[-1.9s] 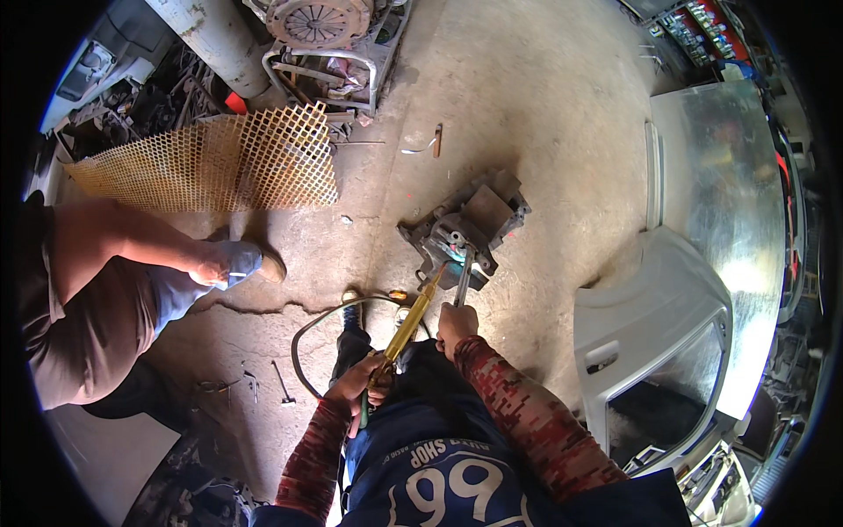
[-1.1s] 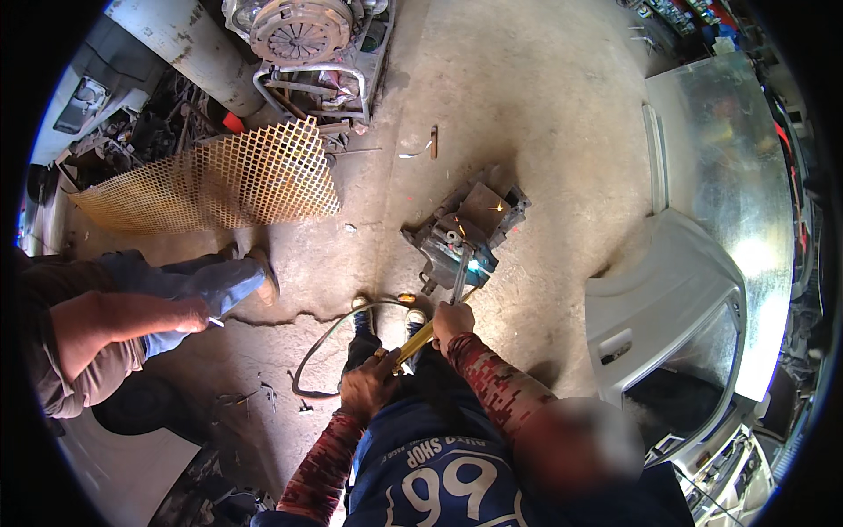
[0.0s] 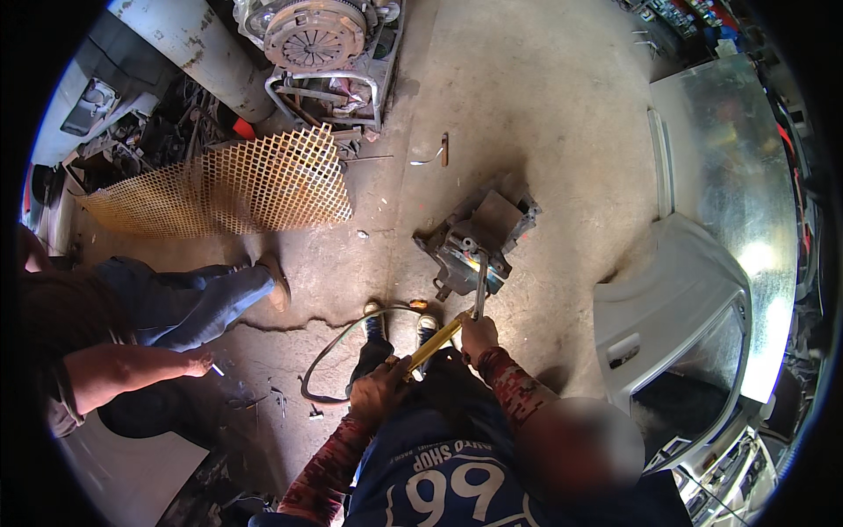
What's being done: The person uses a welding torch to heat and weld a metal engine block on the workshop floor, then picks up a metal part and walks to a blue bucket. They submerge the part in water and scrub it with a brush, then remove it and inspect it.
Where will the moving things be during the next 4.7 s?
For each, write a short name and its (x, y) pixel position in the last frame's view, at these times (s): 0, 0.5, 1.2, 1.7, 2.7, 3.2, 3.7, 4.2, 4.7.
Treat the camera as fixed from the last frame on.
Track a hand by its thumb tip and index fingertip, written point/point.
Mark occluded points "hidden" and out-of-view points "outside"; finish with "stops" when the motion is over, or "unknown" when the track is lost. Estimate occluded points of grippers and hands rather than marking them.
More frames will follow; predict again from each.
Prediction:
brass welding torch with hose: (433, 344) (429, 344) (435, 332) (435, 337) (429, 326) (417, 322) (407, 317) (389, 311) (414, 328)
left hand: (411, 388)/(408, 360) (407, 379)/(409, 350) (405, 373)/(407, 346) (406, 371)/(411, 346) (396, 366)/(401, 342) (389, 359)/(394, 333) (376, 348)/(381, 326) (369, 341)/(367, 349) (399, 361)/(403, 373)
right hand: (464, 315)/(464, 329) (452, 312)/(451, 319) (459, 308)/(460, 317) (456, 308)/(453, 316) (466, 308)/(462, 321) (469, 308)/(474, 318) (470, 310)/(470, 323) (471, 310)/(474, 322) (468, 304)/(473, 316)

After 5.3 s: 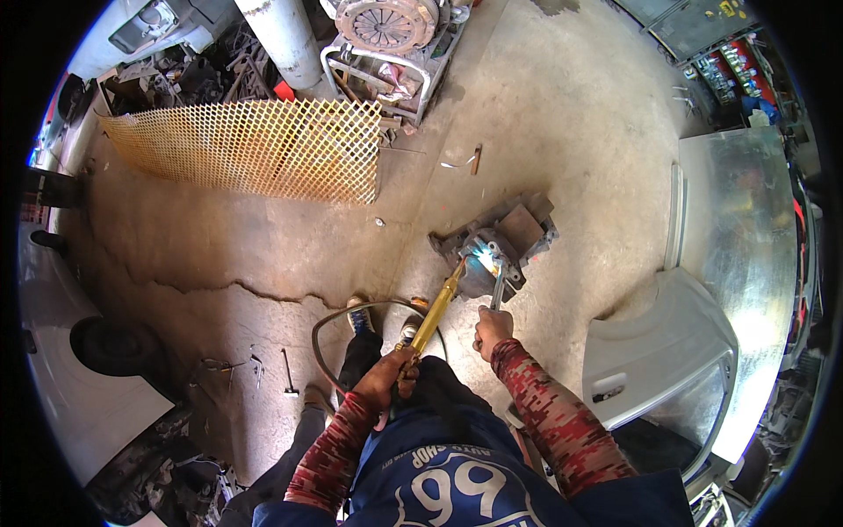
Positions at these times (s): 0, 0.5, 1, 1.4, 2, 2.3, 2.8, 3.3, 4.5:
brass welding torch with hose: (432, 319) (432, 314) (430, 317) (426, 315) (356, 270) (311, 259) (271, 270) (288, 326) (406, 341)
flat steel bar tool: (498, 287) (499, 288) (498, 289) (499, 288) (502, 287) (503, 286) (501, 282) (475, 271) (486, 280)
left hand: (411, 348)/(412, 362) (410, 345)/(410, 360) (410, 347)/(409, 363) (406, 343)/(407, 359) (336, 320)/(326, 298) (278, 310)/(269, 281) (248, 335)/(240, 316) (278, 380)/(274, 383) (374, 374)/(382, 353)
right hand: (480, 304)/(480, 316) (481, 306)/(483, 319) (481, 307)/(482, 320) (482, 307)/(481, 320) (490, 309)/(493, 320) (491, 311)/(494, 321) (485, 298)/(480, 306) (452, 278)/(447, 285) (463, 294)/(465, 301)

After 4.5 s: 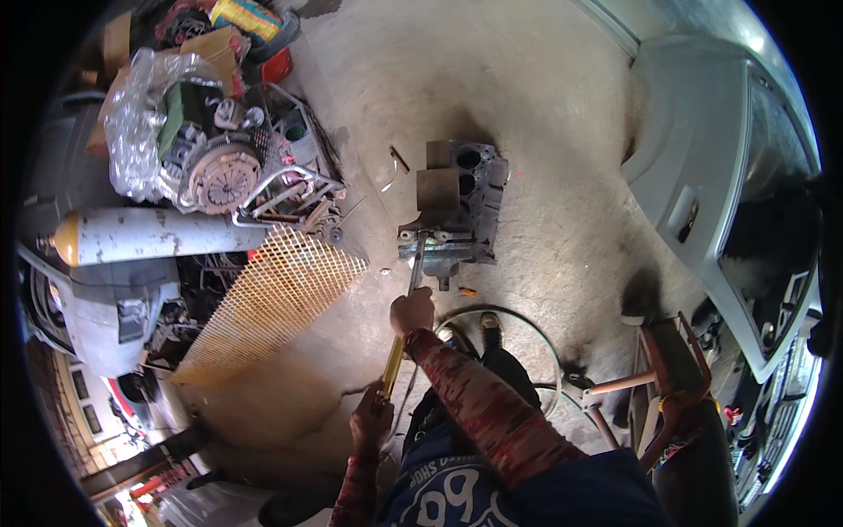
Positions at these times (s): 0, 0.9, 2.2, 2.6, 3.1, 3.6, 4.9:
brass welding torch with hose: (394, 364) (399, 344) (397, 345) (397, 344) (395, 339) (391, 333) (387, 327)
left hand: (386, 404)/(380, 385) (390, 375)/(387, 351) (390, 373)/(387, 351) (388, 375)/(385, 352) (385, 372)/(384, 350) (377, 368)/(377, 347) (373, 363)/(371, 341)

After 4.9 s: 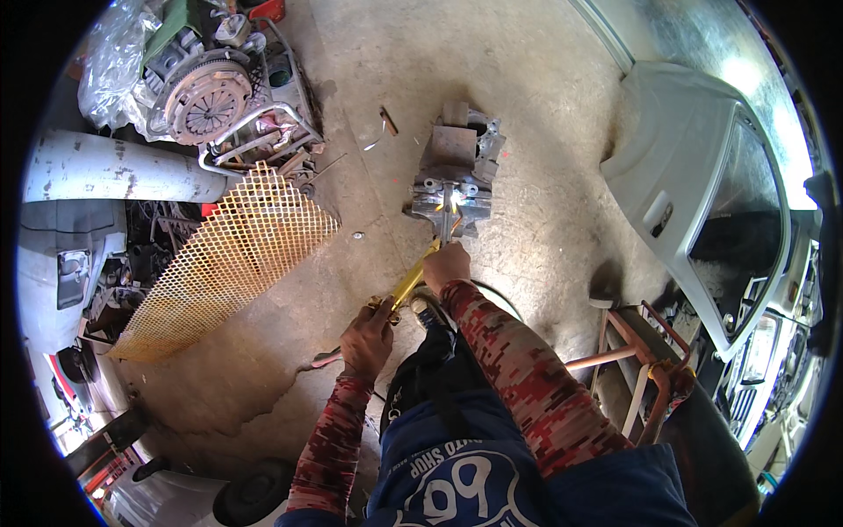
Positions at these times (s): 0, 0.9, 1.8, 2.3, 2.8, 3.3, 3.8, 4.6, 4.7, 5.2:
brass welding torch with hose: (410, 281) (414, 290) (411, 288) (411, 287) (391, 304) (427, 291) (433, 293) stops
flat steel bar tool: (447, 217) (446, 218) (446, 218) (446, 221) (452, 221) (457, 218) stops
left hand: (389, 324)/(390, 297) (396, 327)/(401, 299) (393, 326)/(398, 300) (391, 328)/(394, 302) (397, 349)/(398, 339) (436, 337)/(440, 338) (445, 333)/(449, 334) stops
right hand: (431, 259)/(434, 260) (431, 255)/(440, 256) (431, 256)/(441, 255) (431, 257)/(442, 254) (441, 252)/(444, 260) (464, 252)/(465, 257) stops

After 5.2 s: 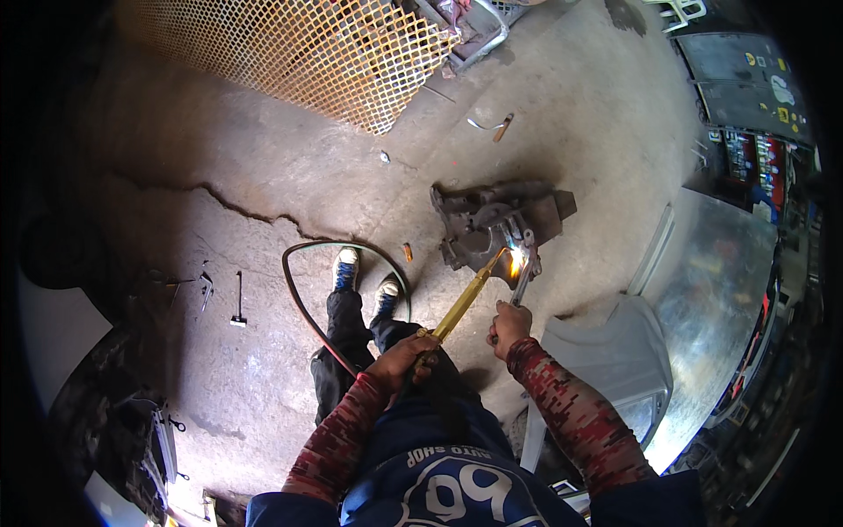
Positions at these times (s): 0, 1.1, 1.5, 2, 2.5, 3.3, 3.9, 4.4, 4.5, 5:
brass welding torch with hose: (458, 307) (455, 301) (454, 300) (452, 298) (453, 299) (453, 299) (444, 288) (332, 252) (325, 256) (320, 275)
flat steel bar tool: (522, 285) (521, 284) (521, 283) (520, 284) (520, 284) (519, 284) (517, 285) (502, 275) (501, 272) (495, 262)
left hand: (436, 341)/(433, 346) (433, 336)/(429, 342) (432, 336)/(430, 339) (432, 333)/(429, 337) (431, 334)/(428, 340) (429, 332)/(426, 340) (420, 328)/(419, 332) (313, 320)/(312, 296) (308, 323)/(305, 325) (308, 330)/(304, 346)
right hand: (500, 300)/(499, 309) (499, 302)/(497, 312) (499, 303)/(498, 311) (495, 303)/(498, 312) (496, 304)/(496, 311) (495, 303)/(494, 311) (494, 306)/(492, 311) (473, 292)/(471, 297) (473, 289)/(473, 294) (465, 273)/(463, 281)

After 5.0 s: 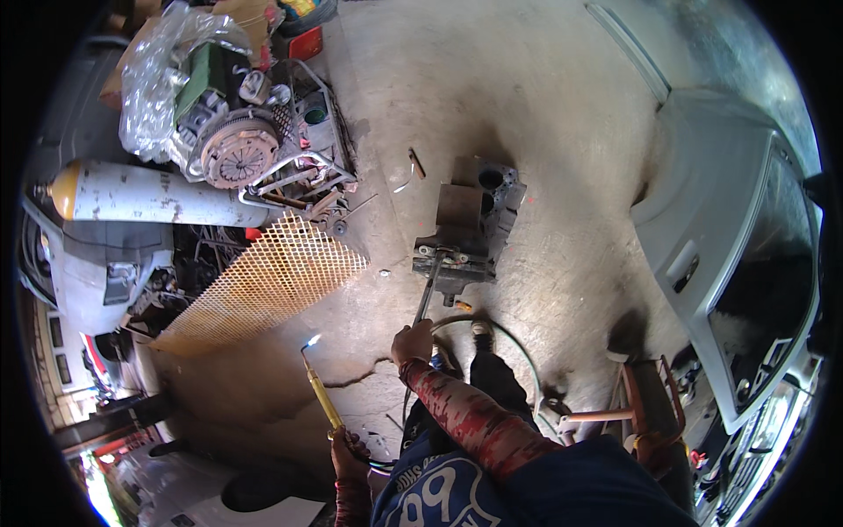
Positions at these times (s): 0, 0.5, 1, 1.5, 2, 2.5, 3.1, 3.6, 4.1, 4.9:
brass welding torch with hose: (324, 399) (315, 392) (305, 391) (287, 408) (308, 417) (332, 437) (322, 441) (338, 458) (340, 478) (348, 451)
flat steel bar tool: (427, 292) (424, 290) (443, 283) (447, 380) (503, 430) (507, 438) (501, 434) (440, 407) (370, 428) (364, 434)
left hand: (340, 428)/(345, 437) (314, 432)/(331, 435) (307, 430)/(314, 429) (285, 439)/(288, 431) (301, 444)/(302, 433) (327, 471)/(323, 456) (306, 464)/(331, 460) (349, 481)/(358, 475) (343, 496)/(357, 491) (361, 460)/(359, 464)
right hand: (407, 325)/(419, 327) (402, 323)/(416, 324) (432, 315)/(437, 318) (442, 405)/(448, 410) (492, 442)/(495, 449) (497, 454)/(500, 456) (501, 451)/(504, 455) (456, 428)/(461, 425) (383, 439)/(391, 435) (377, 446)/(377, 440)

